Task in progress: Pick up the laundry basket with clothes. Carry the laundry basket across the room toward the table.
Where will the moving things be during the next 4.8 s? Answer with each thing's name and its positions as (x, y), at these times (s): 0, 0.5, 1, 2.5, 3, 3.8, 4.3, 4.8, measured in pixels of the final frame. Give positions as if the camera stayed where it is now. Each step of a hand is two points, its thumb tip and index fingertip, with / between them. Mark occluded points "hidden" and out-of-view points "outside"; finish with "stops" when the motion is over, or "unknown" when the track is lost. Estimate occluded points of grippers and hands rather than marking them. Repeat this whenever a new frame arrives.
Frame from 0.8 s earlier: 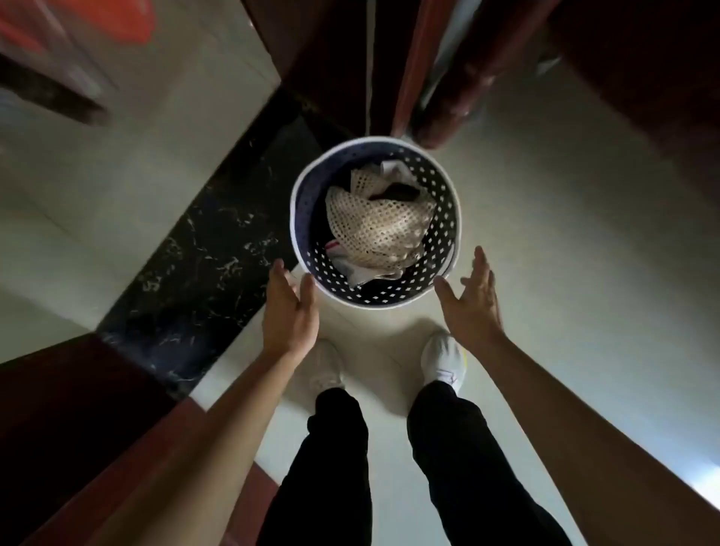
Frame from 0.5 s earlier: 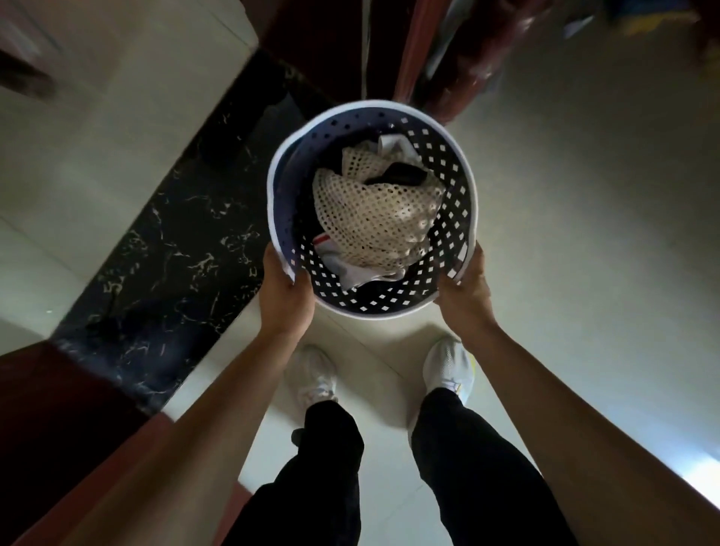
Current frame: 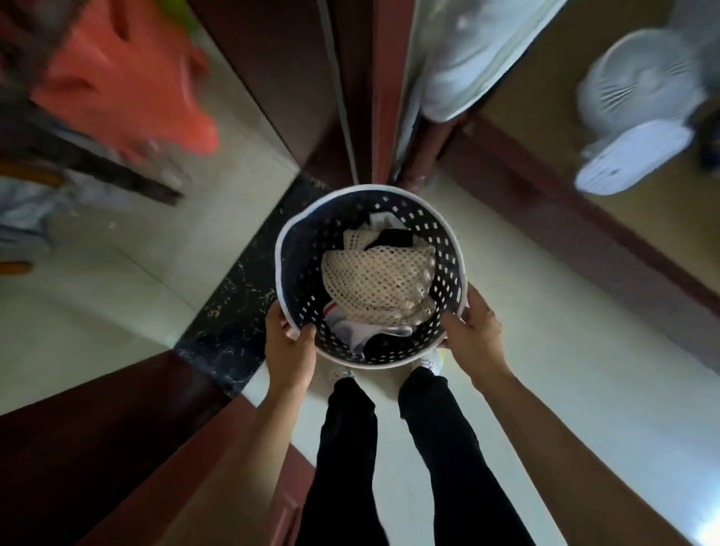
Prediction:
round perforated laundry basket with clothes: (371, 277) (475, 326) hidden hidden hidden hidden hidden hidden
left hand: (313, 329)/(295, 301) (81, 425)/(103, 254) unknown

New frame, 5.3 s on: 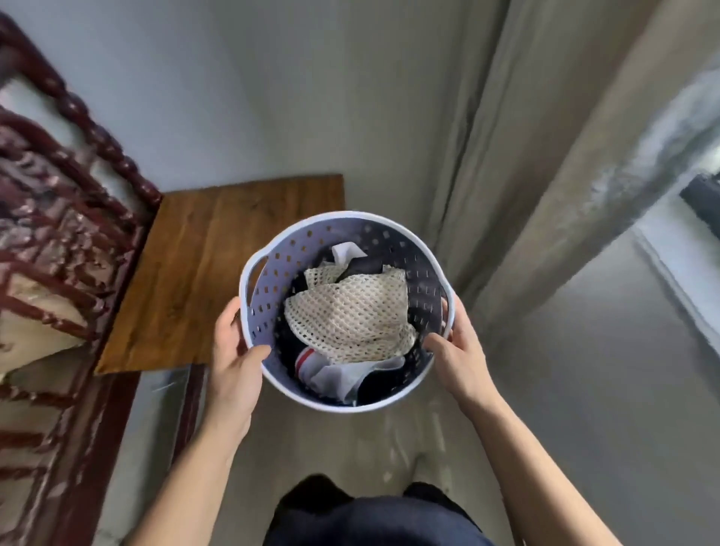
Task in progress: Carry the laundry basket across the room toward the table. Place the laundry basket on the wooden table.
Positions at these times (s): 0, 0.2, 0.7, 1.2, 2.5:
round perforated laundry basket with clothes: (347, 311) (297, 288) (229, 230) (228, 212) (204, 157)
left hand: (263, 351)/(246, 301) (228, 335)/(207, 296) (182, 258)/(172, 239) (193, 246)/(172, 224) (174, 182)/(149, 168)
right hand: (419, 343)/(424, 281) (358, 293)/(358, 253) (271, 233)/(275, 212) (243, 230)/(290, 205) (242, 161)/(261, 140)

